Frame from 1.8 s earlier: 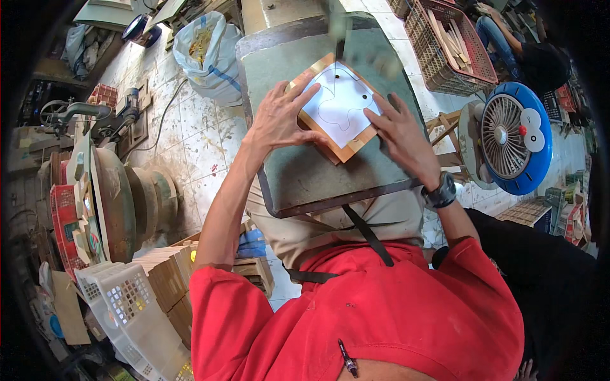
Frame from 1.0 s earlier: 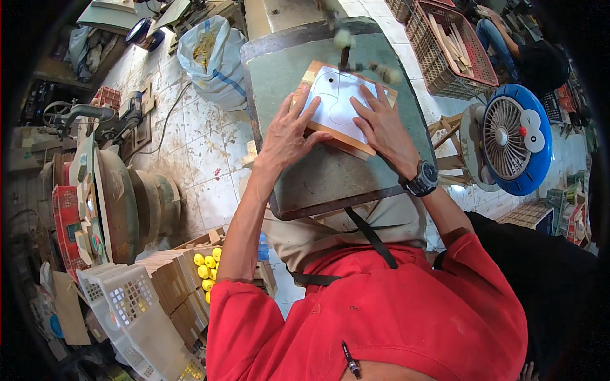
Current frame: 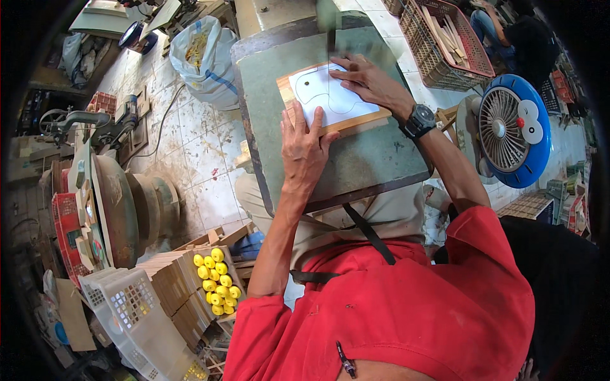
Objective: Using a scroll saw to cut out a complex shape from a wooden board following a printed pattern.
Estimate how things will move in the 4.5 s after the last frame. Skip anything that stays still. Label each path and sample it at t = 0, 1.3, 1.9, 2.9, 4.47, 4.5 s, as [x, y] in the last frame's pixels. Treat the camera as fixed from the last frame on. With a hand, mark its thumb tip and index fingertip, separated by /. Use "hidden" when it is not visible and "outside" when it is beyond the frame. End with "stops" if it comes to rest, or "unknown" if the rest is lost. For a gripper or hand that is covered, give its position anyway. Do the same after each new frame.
right hand: [341, 84]/[330, 72] [331, 78]/[312, 69] [331, 77]/[314, 66] [332, 73]/[323, 60] [369, 124]/[344, 86] [372, 129]/[345, 89]

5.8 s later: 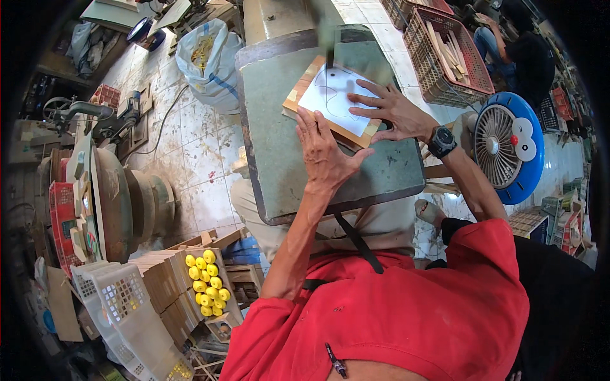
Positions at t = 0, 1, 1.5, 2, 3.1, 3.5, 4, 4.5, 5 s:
wooden board with paper pattern: [338, 101] [341, 106] [347, 105] [347, 106] stops
left hand: [368, 150]/[315, 110] [349, 154]/[318, 107] [342, 155]/[317, 104] [336, 157]/[325, 116] [321, 153]/[324, 115] [317, 149]/[325, 112] [311, 147]/[323, 110] [316, 149]/[322, 108] [307, 143]/[323, 105]
right hand: [373, 147]/[349, 111] [359, 145]/[350, 111] [341, 101]/[325, 90] [343, 99]/[329, 88] [346, 101]/[338, 83] [363, 147]/[349, 115] [364, 154]/[348, 128] [358, 156]/[346, 131] [350, 157]/[342, 132]

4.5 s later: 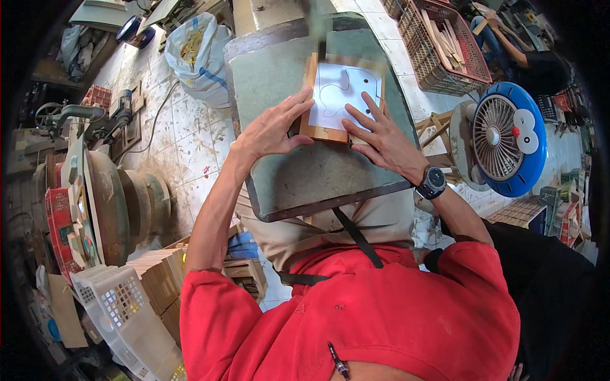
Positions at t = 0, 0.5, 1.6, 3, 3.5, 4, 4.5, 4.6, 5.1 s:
wooden board with paper pattern: [343, 98] [345, 100] [345, 99] [340, 92] [332, 85] [323, 83] [319, 80] [322, 81] [327, 79]
left hand: [311, 142]/[316, 99] [301, 136]/[317, 96] [294, 127]/[315, 91] [303, 129]/[309, 91] [317, 133]/[315, 99] [325, 131]/[317, 102] [327, 129]/[317, 101] stops
right hand: [354, 148]/[342, 123] [346, 149]/[337, 123] [332, 148]/[329, 123] [347, 137]/[336, 114] [357, 127]/[339, 104] [361, 120]/[340, 100] [362, 118]/[339, 96] stops

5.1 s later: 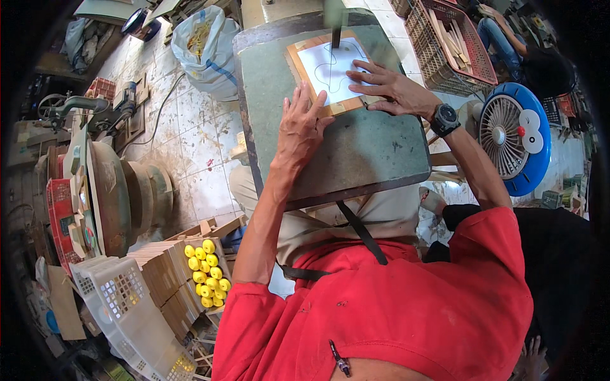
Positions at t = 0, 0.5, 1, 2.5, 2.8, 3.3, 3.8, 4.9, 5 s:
wooden board with paper pattern: [334, 72] [342, 75] [351, 86] [355, 102] [353, 103] [354, 107] [352, 109] [349, 114] [347, 114]
left hand: [329, 119]/[325, 91] [318, 118]/[322, 93] [302, 110]/[320, 96] [341, 147]/[325, 101] [333, 145]/[323, 98] [321, 145]/[328, 100] [309, 143]/[328, 99] [328, 119]/[323, 83] [327, 119]/[322, 83]
right hand: [368, 112]/[348, 87] [383, 113]/[352, 89] [369, 144]/[353, 112] [363, 90]/[350, 76] [363, 92]/[353, 77] [363, 105]/[358, 84] [379, 166]/[363, 128] [352, 179]/[346, 148] [347, 179]/[343, 148]

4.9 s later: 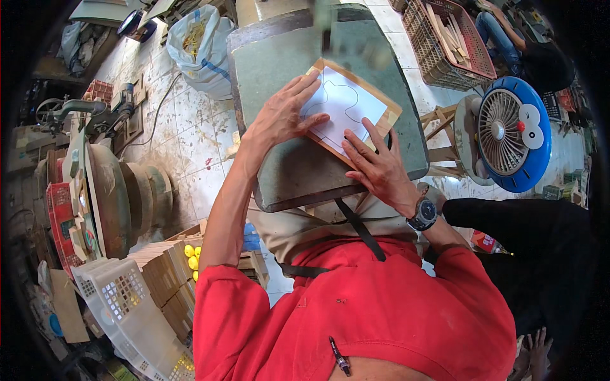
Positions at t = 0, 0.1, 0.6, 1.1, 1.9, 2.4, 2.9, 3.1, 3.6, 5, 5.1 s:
wooden board with paper pattern: [345, 110] [343, 111] [341, 111] [340, 110] [340, 108] [342, 105] [341, 102] [342, 101] [341, 96] [328, 86] [327, 84]
left hand: [324, 116]/[319, 80] [323, 116]/[318, 80] [321, 114]/[320, 76] [321, 113]/[320, 73] [319, 110]/[320, 73] [320, 108]/[318, 71] [321, 108]/[320, 73] [322, 111]/[319, 75] [322, 130]/[317, 75] [333, 130]/[316, 97] [334, 129]/[315, 98]
right hand: [349, 176]/[343, 145] [345, 176]/[339, 145] [330, 176]/[330, 146] [326, 173]/[328, 143] [329, 169]/[330, 140] unknown

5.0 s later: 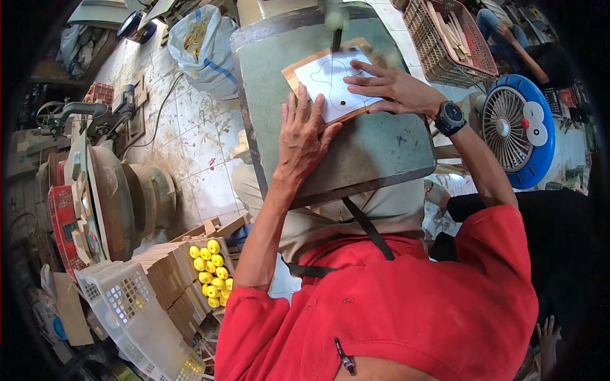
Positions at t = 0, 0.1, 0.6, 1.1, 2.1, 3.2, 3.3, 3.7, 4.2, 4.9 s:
wooden board with paper pattern: [335, 84] [334, 82] [329, 80] [328, 78] [326, 75] [328, 71] [329, 72] [330, 70] stops
left hand: [340, 129]/[323, 96] [342, 128]/[322, 97] [350, 124]/[327, 97] [354, 122]/[330, 98] [349, 117]/[328, 94] [346, 116]/[327, 91] [345, 117]/[327, 91] [342, 116]/[327, 90] [339, 116]/[330, 91] [333, 114]/[331, 94]
right hand: [369, 113]/[348, 90] [372, 112]/[348, 88] [375, 101]/[349, 81] [374, 94]/[348, 74] [372, 92]/[350, 73] [370, 90]/[348, 74] [369, 91]/[348, 74] [368, 92]/[349, 74] [368, 95]/[350, 73] [367, 98]/[351, 76]

